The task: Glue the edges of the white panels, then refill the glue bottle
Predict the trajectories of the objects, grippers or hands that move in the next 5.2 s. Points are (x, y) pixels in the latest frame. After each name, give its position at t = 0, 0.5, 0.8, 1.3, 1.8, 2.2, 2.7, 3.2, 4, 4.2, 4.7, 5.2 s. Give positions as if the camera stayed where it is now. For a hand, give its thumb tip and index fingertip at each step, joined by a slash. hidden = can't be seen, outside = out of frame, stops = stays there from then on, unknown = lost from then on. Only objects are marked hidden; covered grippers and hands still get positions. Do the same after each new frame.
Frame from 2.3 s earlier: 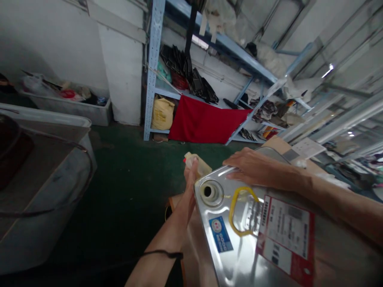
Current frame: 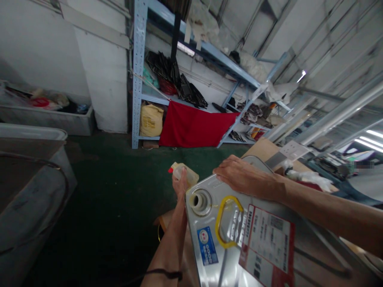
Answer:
translucent glue bottle with red cap: (186, 175) (192, 173) (179, 176) (173, 184) (163, 238) (164, 252) (162, 246) (160, 247) (153, 255) (152, 257) (149, 261) (149, 261)
large metal can with yellow handle: (247, 230) (248, 228) (254, 232) (267, 241) (258, 251) (247, 260) (232, 266) (222, 269) (207, 278) (208, 279) (205, 283) (205, 281)
left hand: (184, 167)/(183, 170) (189, 165)/(190, 168) (174, 166)/(179, 169) (175, 181)/(168, 174) (176, 245)/(163, 219) (173, 265)/(163, 229) (173, 257)/(158, 225) (168, 257)/(156, 226) (159, 258)/(147, 238) (159, 261)/(147, 239) (157, 264)/(144, 242) (158, 265)/(145, 241)

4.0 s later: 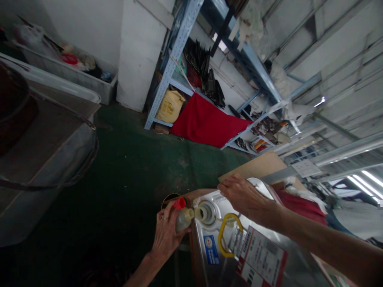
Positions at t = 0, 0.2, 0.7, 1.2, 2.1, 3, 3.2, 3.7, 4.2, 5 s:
translucent glue bottle with red cap: (184, 220) (183, 221) (182, 223) (182, 223) (180, 224) stops
large metal can with yellow handle: (247, 239) (245, 240) (243, 243) (240, 242) (237, 243) stops
left hand: (186, 224)/(181, 206) (187, 225)/(180, 207) (186, 227)/(179, 208) (188, 228)/(180, 207) (186, 229)/(178, 208) (181, 230)/(175, 210) (183, 231)/(176, 211) (183, 230)/(178, 211) (183, 230)/(177, 212) (179, 231)/(176, 211)
right hand: (230, 193)/(225, 197) (227, 194)/(222, 198) (224, 195)/(219, 198) (222, 195)/(217, 197) (217, 195)/(214, 197) stops

